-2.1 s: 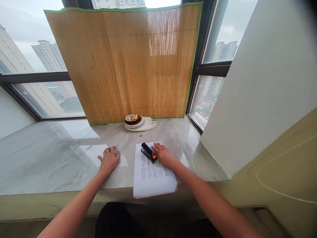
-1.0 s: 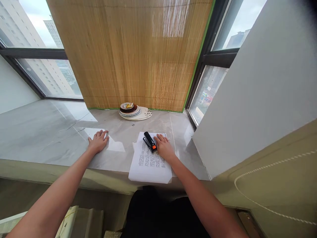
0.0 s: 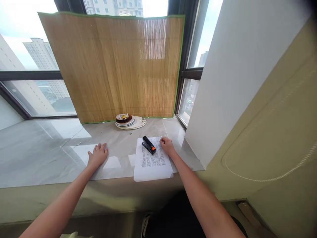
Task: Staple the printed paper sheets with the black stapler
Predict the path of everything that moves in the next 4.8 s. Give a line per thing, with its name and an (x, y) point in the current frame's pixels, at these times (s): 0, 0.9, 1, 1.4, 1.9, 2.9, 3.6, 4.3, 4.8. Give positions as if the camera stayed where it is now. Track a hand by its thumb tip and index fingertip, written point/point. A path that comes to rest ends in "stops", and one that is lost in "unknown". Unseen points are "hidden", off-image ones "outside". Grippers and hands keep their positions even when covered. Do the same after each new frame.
left hand: (106, 148)/(105, 144) (107, 146)/(107, 141) (107, 146)/(107, 141) (106, 146)/(106, 141) (142, 149)/(142, 143) (144, 155)/(144, 145) (144, 156)/(142, 143) (137, 144)/(136, 138) (129, 140)/(137, 140)
right hand: (161, 141)/(159, 143) (169, 125)/(170, 127) (162, 126)/(165, 129) (156, 123)/(156, 130) (145, 147)/(149, 140) (159, 144)/(158, 147) (160, 145)/(161, 148) (149, 144)/(149, 141) (143, 147)/(142, 147)

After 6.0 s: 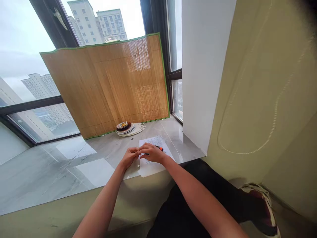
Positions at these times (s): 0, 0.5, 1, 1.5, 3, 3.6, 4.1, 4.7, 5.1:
black stapler with orange button: (157, 149) (157, 149) (157, 149) (157, 149) (153, 147) (151, 149) (150, 149) (155, 147) (150, 150)
small strip of staples: hidden (132, 138) (132, 138) (131, 139) (139, 147) hidden hidden hidden hidden
small strip of staples: (139, 153) (149, 144) (156, 137) (162, 131) stops
left hand: (141, 151)/(140, 154) (138, 146)/(141, 150) (141, 147)/(142, 151) (134, 142)/(134, 141) (138, 147)/(138, 147) (142, 151)/(144, 151) (143, 151)/(144, 152) (143, 152)/(143, 152) (141, 151)/(140, 151)
right hand: (140, 155)/(138, 154) (158, 137)/(157, 138) unknown

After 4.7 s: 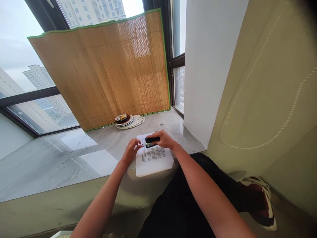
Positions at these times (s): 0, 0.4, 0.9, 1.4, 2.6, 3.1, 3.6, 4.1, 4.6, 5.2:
black stapler with orange button: (153, 141) (147, 143) (173, 130) (171, 136) (162, 137) (162, 137) (161, 137) (171, 132) stops
left hand: (141, 145)/(141, 145) (139, 144)/(138, 144) (143, 144)/(141, 146) (147, 150)/(150, 146) stops
right hand: (153, 144)/(145, 139) (147, 145)/(141, 140) (172, 130)/(168, 124) (170, 137)/(164, 132) (162, 139)/(155, 136) (162, 140)/(155, 138) (163, 140)/(156, 136) (174, 136)/(173, 132) stops

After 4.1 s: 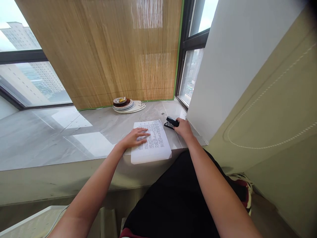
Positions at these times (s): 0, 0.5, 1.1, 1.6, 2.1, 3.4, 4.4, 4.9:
black stapler with orange button: (172, 123) (172, 123) (172, 123) (172, 123) (172, 123) (172, 123) (156, 131) (156, 131)
printed paper sheets: (151, 141) (151, 141) (151, 141) (151, 141) (151, 141) (151, 141) (151, 141) (160, 136)
left hand: (147, 141)/(150, 135) (147, 140)/(150, 135) (147, 140)/(150, 135) (147, 140)/(150, 135) (147, 140)/(150, 135) (147, 140)/(150, 135) (126, 124)/(129, 126) (107, 130)/(109, 131)
right hand: (175, 127)/(175, 123) (174, 127)/(174, 125) (173, 128)/(174, 125) (173, 127)/(174, 125) (173, 127)/(174, 125) (173, 127)/(174, 124) (157, 119)/(157, 121) (155, 119)/(159, 114)

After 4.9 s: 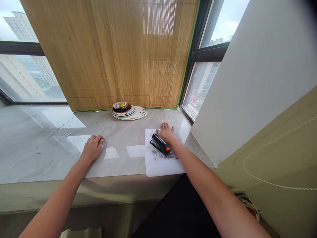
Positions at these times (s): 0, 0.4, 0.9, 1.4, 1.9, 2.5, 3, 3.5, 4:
black stapler with orange button: (160, 144) (160, 144) (160, 144) (143, 146) (149, 140) (150, 141) (149, 142) (144, 140) (143, 143)
printed paper sheets: (163, 153) (127, 159) (147, 157) (151, 156) stops
left hand: (102, 139)/(104, 140) (99, 138)/(103, 139) (116, 141)/(120, 141) (133, 145)/(140, 139) (141, 149)/(142, 139) (140, 148)/(140, 138) (140, 148)/(139, 137) (119, 134)/(127, 131) (126, 136)/(131, 132)
right hand: (157, 129)/(161, 124) (124, 132)/(127, 125) (139, 138)/(135, 135) (144, 154)/(146, 148) (154, 141)/(150, 135) (162, 135)/(161, 143) (158, 135)/(159, 141) (147, 141)/(144, 139) (145, 145)/(140, 146)

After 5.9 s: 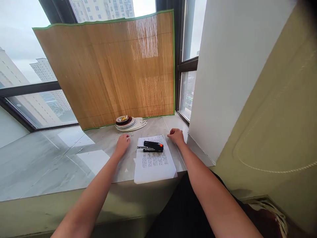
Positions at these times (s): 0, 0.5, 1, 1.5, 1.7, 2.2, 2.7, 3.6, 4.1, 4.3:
left hand: (130, 137)/(130, 138) (131, 141)/(134, 139) (137, 144)/(136, 142) (137, 143)/(134, 142) (137, 143)/(135, 142) (139, 145)/(139, 143) (141, 147)/(142, 145) (141, 148)/(143, 147) (144, 152)/(141, 150) (144, 153)/(139, 148)
right hand: (169, 135)/(169, 134) (168, 131)/(167, 132) (149, 146)/(149, 138) (150, 147)/(149, 143) (150, 147)/(149, 143) (150, 148)/(149, 144) (151, 148)/(149, 143) (155, 146)/(153, 142) (151, 151)/(147, 145) (147, 153)/(143, 146)

